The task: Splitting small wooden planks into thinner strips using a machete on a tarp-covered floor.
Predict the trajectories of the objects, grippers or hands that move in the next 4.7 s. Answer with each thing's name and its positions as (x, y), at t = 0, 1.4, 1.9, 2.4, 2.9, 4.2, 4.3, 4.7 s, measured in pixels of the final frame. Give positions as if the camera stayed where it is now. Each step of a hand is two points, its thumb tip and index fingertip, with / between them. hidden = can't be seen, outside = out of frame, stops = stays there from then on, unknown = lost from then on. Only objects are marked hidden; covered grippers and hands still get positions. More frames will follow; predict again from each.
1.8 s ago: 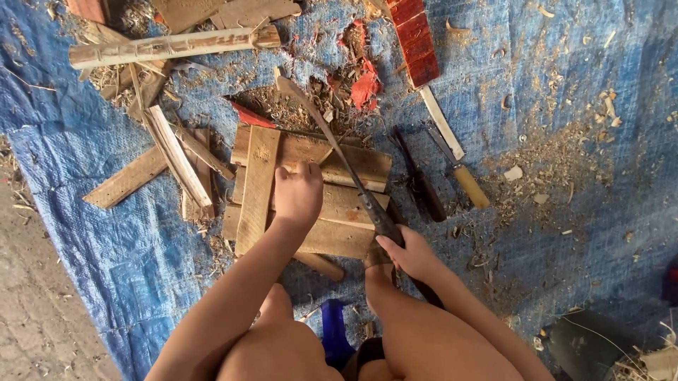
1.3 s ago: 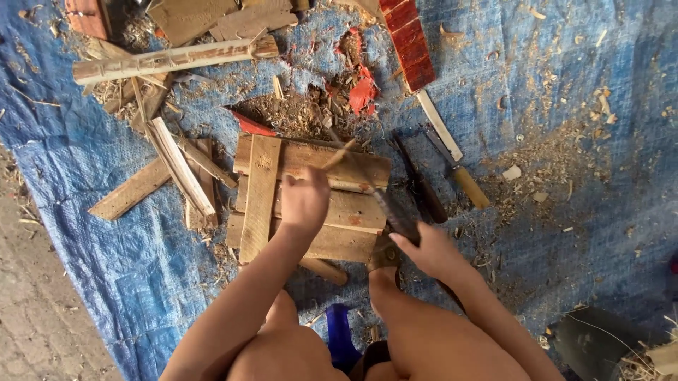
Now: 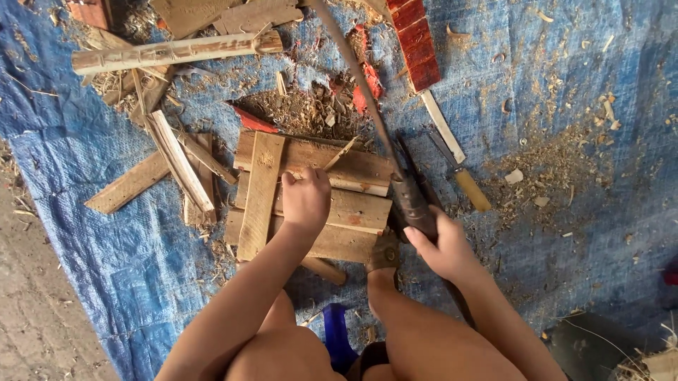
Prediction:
curved machete with dark handle: (397, 175) (396, 169) (366, 193) (363, 189) (363, 187) (367, 193) (365, 192) (360, 191)
right hand: (405, 227)/(412, 221) (410, 224)/(411, 216) (386, 235)/(397, 239) (385, 232)/(409, 223) (388, 234)/(393, 236) (391, 242)/(395, 237) (389, 241)/(394, 236) (387, 237)/(394, 234)

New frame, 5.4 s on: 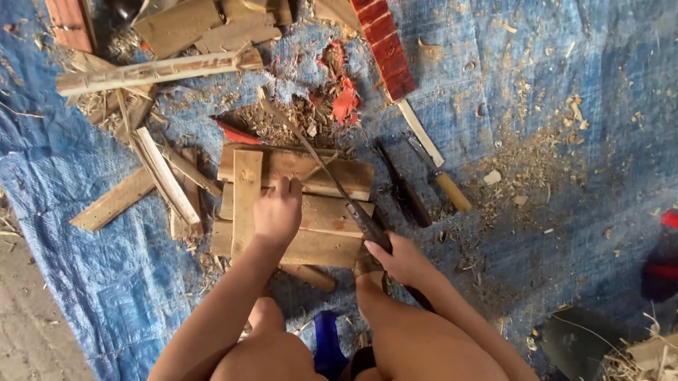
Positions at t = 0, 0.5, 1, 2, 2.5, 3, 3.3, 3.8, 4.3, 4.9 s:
curved machete with dark handle: (347, 200) (348, 201) (347, 197) (349, 192) (342, 194) (342, 192) (353, 187) (350, 200) stops
right hand: (372, 241)/(378, 252) (371, 241)/(377, 246) (370, 238)/(382, 239) (371, 232)/(377, 252) (368, 232)/(374, 232) (368, 231)/(379, 227) (376, 230)/(380, 224) (374, 243)/(377, 245) (382, 233)/(380, 265) (374, 236)/(374, 259)

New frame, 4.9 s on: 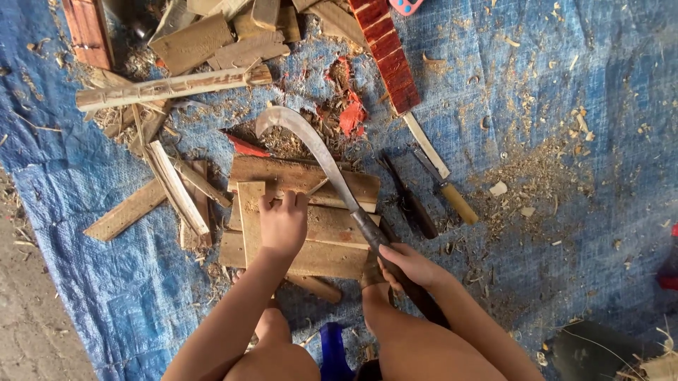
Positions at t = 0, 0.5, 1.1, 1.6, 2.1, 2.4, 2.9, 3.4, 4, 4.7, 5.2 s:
curved machete with dark handle: (356, 211) (373, 203) (356, 212) (351, 207) (352, 201) (366, 199) (354, 209) stops
left hand: (297, 204)/(300, 202) (296, 206)/(300, 203) (295, 204)/(299, 204) (300, 198)/(296, 199) (297, 196)/(296, 196) (294, 198)/(295, 197) (299, 198)/(295, 198) (299, 195)/(294, 199) (283, 203)/(287, 203) (327, 213)/(299, 201) (321, 206)/(301, 203)
right hand: (381, 245)/(382, 268) (392, 248)/(386, 244) (383, 244)/(383, 273) (375, 241)/(377, 263) (378, 238)/(376, 259) (386, 244)/(388, 241) (378, 245)/(379, 267) (378, 245)/(380, 263) (372, 245)/(384, 256) (372, 248)/(377, 257) (371, 247)/(376, 266)

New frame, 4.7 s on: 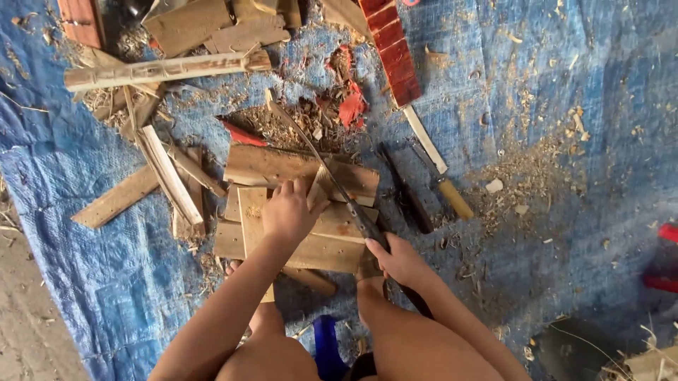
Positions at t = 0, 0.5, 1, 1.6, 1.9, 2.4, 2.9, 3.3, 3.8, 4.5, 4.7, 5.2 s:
curved machete with dark handle: (350, 202) (350, 199) (345, 195) (341, 194) (358, 186) (347, 198) (347, 202) (361, 190) (343, 195) (361, 192) (349, 207) (352, 205)
small thin wood piece: (320, 185) (317, 177) (316, 173) (311, 169) (313, 169) (310, 171) (309, 173) (314, 169) (310, 170) (308, 165) (308, 168) (304, 171)
left hand: (326, 206)/(298, 192) (319, 198)/(300, 194) (307, 186)/(294, 186) (298, 187)/(289, 191) (292, 187)/(290, 192) (289, 184)/(290, 188) (290, 180)/(287, 185) (289, 185)/(289, 187) (289, 188)/(289, 192) (297, 180)/(283, 183) (292, 179)/(283, 184) (290, 182)/(286, 186)
right hand: (371, 241)/(375, 250) (370, 241)/(374, 260) (369, 237)/(376, 241) (367, 233)/(374, 234) (377, 232)/(377, 230) (367, 235)/(371, 250) (375, 229)/(372, 263) (382, 235)/(379, 246) (368, 233)/(371, 241) (380, 237)/(379, 239) (377, 246)/(384, 246) (380, 246)/(382, 246)

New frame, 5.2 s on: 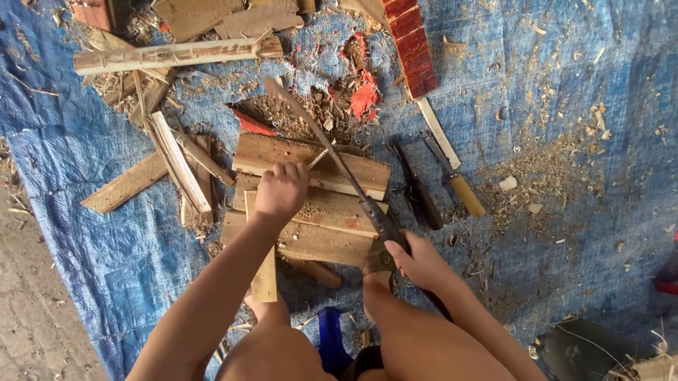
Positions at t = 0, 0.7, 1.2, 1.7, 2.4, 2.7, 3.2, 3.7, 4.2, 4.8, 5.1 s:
curved machete with dark handle: (363, 198) (359, 201) (358, 201) (358, 205) (361, 204) (385, 191) (363, 200) (373, 187) (357, 194) (362, 188) (355, 195)
small thin wood piece: (315, 162) (317, 164) (307, 174) (307, 174) (314, 170) (319, 164) (319, 165) (323, 161) (319, 165) stops
flat light wooden plank: (264, 252) (264, 252) (271, 242) (259, 210) (276, 204) stops
left hand: (300, 173)/(296, 177) (300, 175)/(295, 177) (280, 230)/(239, 217) (255, 186)/(226, 187) (305, 182)/(292, 185) (305, 181)/(293, 185) (306, 178)/(295, 182) (310, 176)/(296, 180) (311, 179)/(296, 183) (307, 180)/(298, 185) (307, 177)/(293, 179)
right hand: (391, 240)/(392, 240) (382, 243)/(386, 246) (379, 244)/(384, 249) (381, 245)/(385, 254) (390, 243)/(386, 258) (403, 237)/(397, 240) (392, 232)/(387, 261) (396, 234)/(392, 234) (384, 235)/(401, 232) (384, 232)/(387, 235) (380, 235)/(383, 243)

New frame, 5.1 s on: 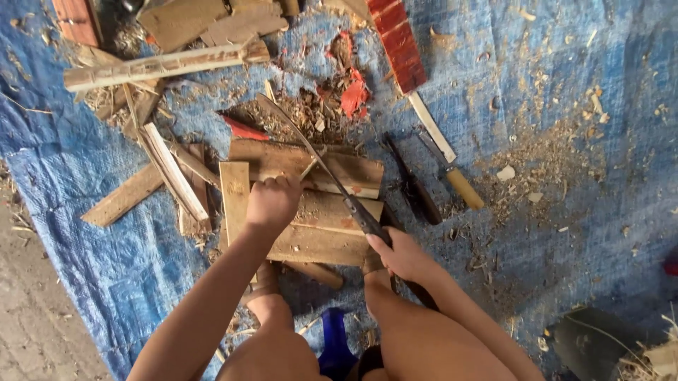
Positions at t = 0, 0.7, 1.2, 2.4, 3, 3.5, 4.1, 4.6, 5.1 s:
curved machete with dark handle: (347, 197) (347, 193) (343, 201) (347, 190) (340, 195) (350, 183) (352, 195) (354, 185) (346, 197)
left hand: (298, 181)/(284, 184) (300, 184)/(283, 189) (297, 190)/(287, 198) (300, 193)/(282, 187) (304, 191)/(284, 195) (301, 194)/(287, 197) stops
right hand: (374, 236)/(379, 244) (374, 231)/(377, 250) (368, 234)/(379, 242) (374, 234)/(380, 232) (368, 235)/(374, 244) (375, 227)/(384, 219) (382, 234)/(385, 244) (384, 229)/(380, 239) (374, 233)/(382, 247)

